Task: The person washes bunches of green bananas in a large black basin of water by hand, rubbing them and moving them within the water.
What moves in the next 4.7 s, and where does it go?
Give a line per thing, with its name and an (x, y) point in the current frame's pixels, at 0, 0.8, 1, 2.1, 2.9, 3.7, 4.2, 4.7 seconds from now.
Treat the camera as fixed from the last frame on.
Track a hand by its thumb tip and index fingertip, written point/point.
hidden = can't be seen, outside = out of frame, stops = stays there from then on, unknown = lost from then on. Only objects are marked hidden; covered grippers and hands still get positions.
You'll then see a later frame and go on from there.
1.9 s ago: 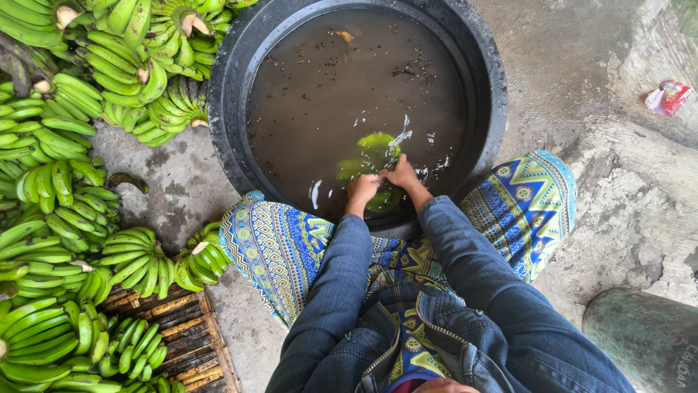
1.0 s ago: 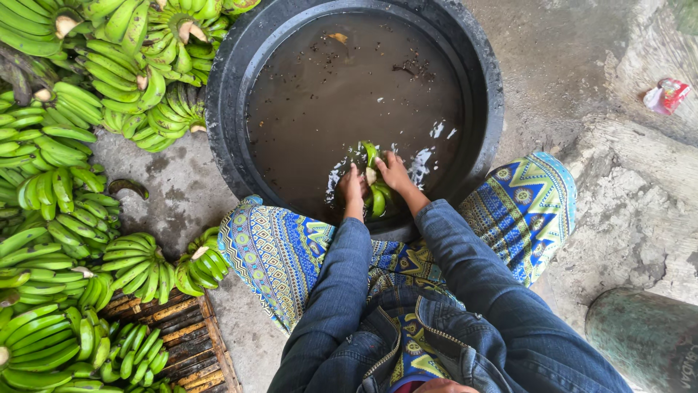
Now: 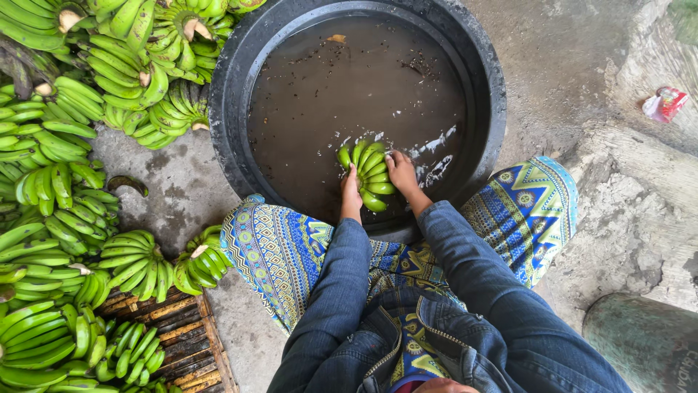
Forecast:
small green banana bunch: (368, 172) (360, 155) (361, 147) (385, 148) hidden hidden hidden hidden
left hand: (352, 158)/(359, 158) (351, 159)/(364, 161) (363, 157)/(369, 158) (259, 183)/(229, 186) (259, 180)/(236, 189) (261, 180)/(240, 189) (268, 171)/(242, 180) (181, 282)/(166, 286)
right hand: (383, 155)/(390, 147) (379, 159)/(389, 142) (372, 175)/(378, 155) (389, 164)/(402, 153) outside (400, 159)/(398, 148) (402, 184)/(401, 169) (399, 188)/(400, 174)

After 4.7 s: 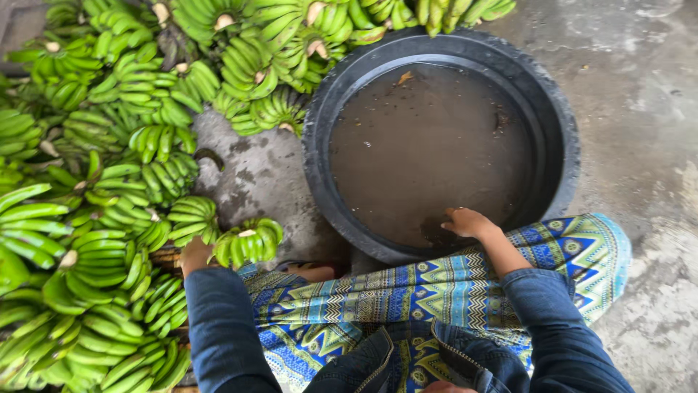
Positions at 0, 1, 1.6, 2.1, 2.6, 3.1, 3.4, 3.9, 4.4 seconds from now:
green banana bunch: (249, 242) (240, 239) (322, 130) (411, 190) (406, 191) (426, 195) (442, 178) stops
green banana bunch: (193, 221) (193, 221) (193, 221) (193, 221) (193, 221) (193, 221) (168, 220) (166, 223) (175, 211)
left hand: (221, 238)/(207, 238) (253, 215)/(250, 226) (318, 138)/(318, 135) (413, 164)/(407, 165) (231, 159)/(223, 164) (189, 227)/(173, 233) (181, 224)/(154, 221) (177, 224)/(156, 215) (184, 216)/(179, 212)
right hand: (442, 225)/(447, 214) (397, 228)/(401, 220) (404, 223)/(408, 212) (409, 226)/(422, 210) (413, 214)/(438, 190) (389, 224)/(390, 195) (385, 227)/(385, 207) (412, 220)/(415, 203) (412, 212)/(418, 202)

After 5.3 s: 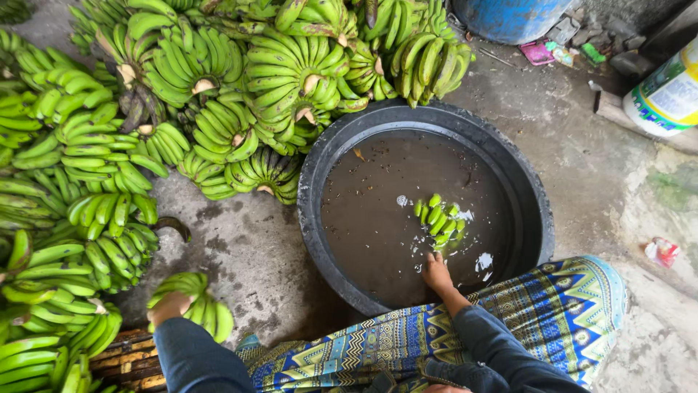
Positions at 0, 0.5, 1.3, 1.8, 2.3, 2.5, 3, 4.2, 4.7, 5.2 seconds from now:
green banana bunch: (193, 305) (243, 236) (393, 214) (382, 224) (388, 247) stops
left hand: (194, 293)/(176, 294) (221, 233)/(207, 232) (387, 196)/(378, 194) (384, 262)/(382, 242) (367, 222)/(374, 219) (282, 201)/(289, 191) (165, 367)/(148, 373) outside outside outside
right hand: (420, 262)/(426, 247) (420, 261)/(430, 245) (423, 257)/(430, 241) (421, 257)/(426, 244) (425, 251)/(426, 247) (426, 254)/(426, 249) (422, 254)/(422, 250) (398, 269)/(404, 250) (401, 272)/(406, 256) (407, 269)/(407, 250)

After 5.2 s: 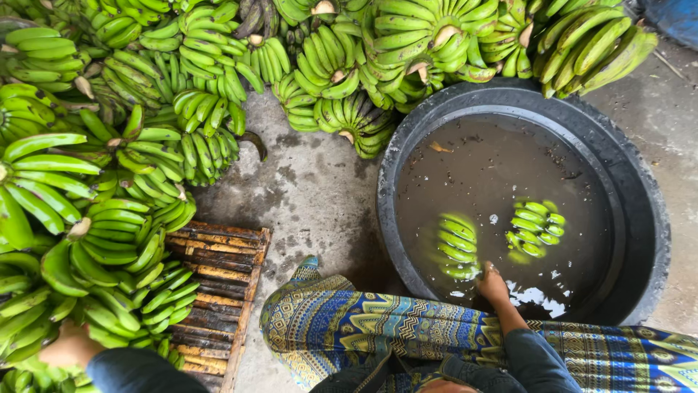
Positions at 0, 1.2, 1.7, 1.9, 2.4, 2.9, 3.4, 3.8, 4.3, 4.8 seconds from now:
green banana bunch: (457, 247) (457, 247) (457, 247) (457, 247) (457, 247) (522, 244) (610, 260) stops
green banana bunch: (29, 324) (317, 263) (492, 255) (475, 251) (462, 224) (478, 230) (476, 238) (463, 242) (458, 239) (452, 241)
left hand: (64, 312)/(54, 331) (293, 264)/(265, 267) (490, 248)/(471, 243) (472, 255)/(467, 240) (446, 268)/(450, 230) (477, 288)/(479, 250) (465, 249)/(454, 235) (469, 248)/(455, 251) (467, 249)/(458, 254) (462, 256)/(464, 260)
right hand: (475, 275)/(481, 256) (476, 275)/(488, 260) (489, 282)/(498, 271) (486, 280)/(498, 266) (486, 275)/(494, 266) (490, 264)/(506, 259) (490, 270)/(493, 261) (497, 260)/(505, 250) (460, 279)/(466, 268) (474, 261)/(473, 265)

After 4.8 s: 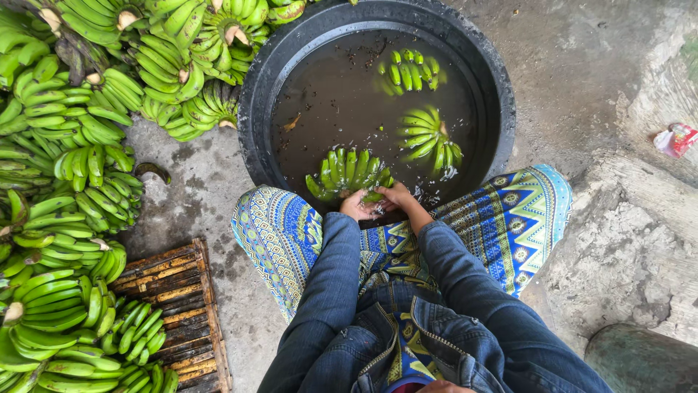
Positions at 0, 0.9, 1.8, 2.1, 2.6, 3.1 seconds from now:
green banana bunch: (350, 178) (352, 161) (356, 162) (356, 167) (353, 179) (348, 183)
right hand: (371, 186)/(380, 188) (372, 177)/(377, 188) (378, 174)/(394, 169) (384, 178)/(399, 169) (384, 181)/(394, 177) (382, 170)/(391, 174)

